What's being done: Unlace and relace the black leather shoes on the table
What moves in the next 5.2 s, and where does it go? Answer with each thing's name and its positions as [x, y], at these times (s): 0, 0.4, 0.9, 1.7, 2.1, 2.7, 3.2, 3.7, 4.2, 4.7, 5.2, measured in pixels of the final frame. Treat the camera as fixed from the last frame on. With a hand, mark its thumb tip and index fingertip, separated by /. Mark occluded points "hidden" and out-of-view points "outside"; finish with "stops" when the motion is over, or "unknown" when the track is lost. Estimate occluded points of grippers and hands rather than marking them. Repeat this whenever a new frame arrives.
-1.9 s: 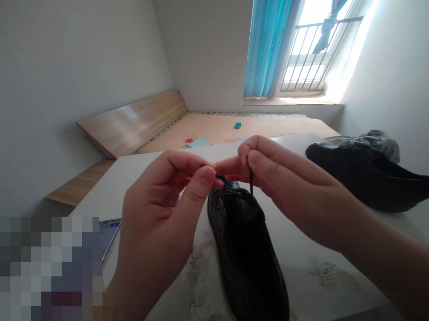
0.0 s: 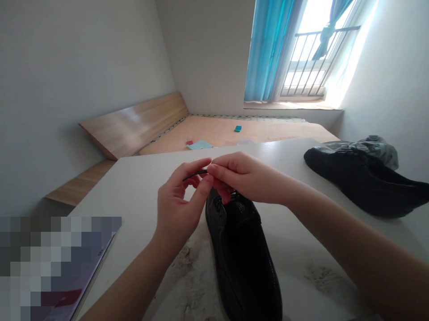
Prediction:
black leather shoe: [243, 248] [243, 248] [243, 248] [243, 248] [243, 248] [240, 249] [238, 250] [245, 250] [248, 257] [254, 258] [251, 251]
black shoelace: [202, 173] [205, 171] [211, 173] [213, 168] [227, 160] [231, 177] [249, 185] [251, 170] [249, 176] [246, 181] [244, 182]
left hand: [212, 178]/[212, 161] [200, 167]/[201, 166] [204, 169]/[204, 166] [214, 177]/[211, 175] [219, 198]/[221, 178] unknown
right hand: [201, 171]/[219, 190] [199, 181]/[215, 190] [211, 190]/[220, 194] [210, 173]/[220, 185] [216, 157]/[223, 173] [214, 155]/[230, 175] [247, 117]/[259, 134] [250, 119]/[263, 126] [241, 120]/[253, 131] [235, 127]/[245, 140] [234, 129]/[243, 143]

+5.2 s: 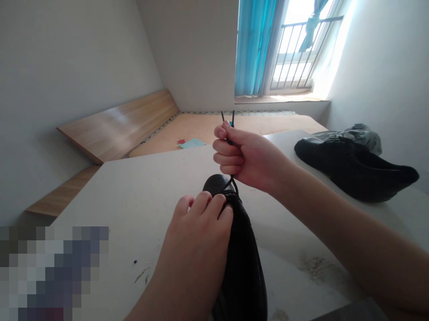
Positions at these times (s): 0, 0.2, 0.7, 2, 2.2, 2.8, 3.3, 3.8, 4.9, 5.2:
black leather shoe: [243, 251] [244, 251] [239, 249] [223, 252] [223, 252] [228, 266] [225, 250] stops
black shoelace: [232, 179] [233, 179] [233, 178] [222, 158] [222, 159] [227, 155] [219, 169] [235, 190] [211, 189] [212, 185]
left hand: [220, 222]/[230, 215] [222, 222]/[232, 215] [215, 225]/[220, 216] [216, 210]/[227, 209] [216, 211]/[225, 212] [222, 219]/[226, 214] [207, 181]/[214, 191] [205, 183]/[210, 183] [205, 176]/[212, 189] [208, 175]/[217, 176]
right hand: [219, 123]/[228, 138] [218, 121]/[227, 138] [219, 122]/[229, 137] [200, 123]/[211, 155] [203, 127]/[210, 157] [208, 107]/[219, 147] [202, 137]/[211, 158] [214, 148]/[212, 141] [211, 182]/[232, 189] [214, 196]/[228, 197]

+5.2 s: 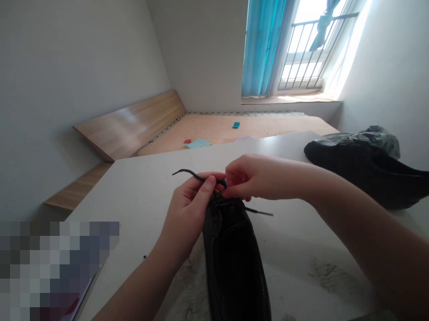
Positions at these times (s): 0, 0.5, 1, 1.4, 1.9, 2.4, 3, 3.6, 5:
black shoelace: [221, 185] [220, 187] [224, 191] [223, 196] [225, 205] [237, 201] [234, 191] [241, 195] [241, 198]
left hand: [218, 175]/[226, 176] [209, 178]/[229, 198] [213, 187]/[232, 201] [199, 178]/[197, 214] [206, 179]/[199, 170] [228, 200]/[212, 213] [225, 188]/[233, 199] [234, 197]/[234, 201] [234, 192]/[233, 192]
right hand: [224, 196]/[237, 198] [224, 194]/[232, 201] [217, 173]/[225, 182] [242, 164]/[254, 175] [244, 180]/[245, 191] [240, 201]/[246, 201] [233, 182]/[246, 194] [250, 198]/[254, 206] [237, 194]/[243, 201]

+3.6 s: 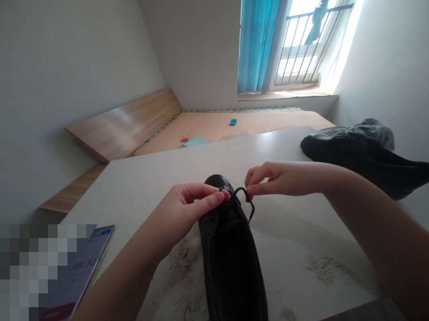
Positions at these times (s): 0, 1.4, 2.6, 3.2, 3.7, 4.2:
black shoelace: [237, 192] [237, 195] [221, 192] stops
left hand: [229, 194]/[230, 198] [229, 190]/[228, 189] [221, 183]/[229, 185] [221, 184]/[220, 167] [225, 183]/[230, 190] [226, 183]/[229, 190]
right hand: [246, 195]/[250, 202] [232, 191]/[239, 198] [223, 192]/[220, 193] [223, 194]/[226, 199] [226, 191]/[231, 197] [224, 200]/[226, 198]

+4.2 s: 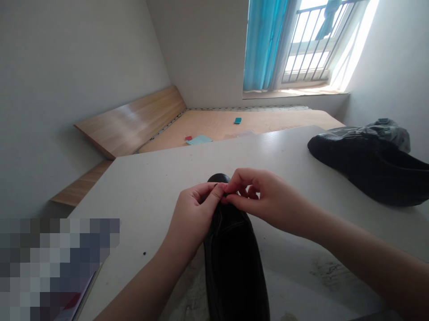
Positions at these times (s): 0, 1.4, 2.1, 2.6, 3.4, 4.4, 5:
black shoelace: [225, 194] [231, 194] [238, 199] [235, 196] [230, 195] [236, 198] [229, 194]
left hand: [230, 182]/[233, 190] [235, 191]/[232, 185] [228, 196]/[231, 192] [229, 203]/[224, 213] [226, 200]/[220, 210] [221, 200]/[215, 213] [213, 214]/[200, 221]
right hand: [227, 200]/[229, 198] [227, 198]/[230, 199] [232, 194]/[235, 201] [233, 190]/[237, 190] [232, 200]/[239, 203] [234, 188]/[242, 194] [236, 184]/[243, 190]

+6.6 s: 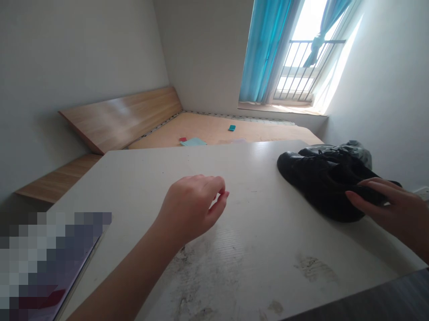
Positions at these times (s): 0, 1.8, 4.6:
black leather shoe: [359, 166] hidden [230, 210]
black shoelace: hidden [337, 106] [214, 156]
left hand: [222, 192]/[217, 198] [230, 195]/[228, 195] [170, 150]/[181, 145]

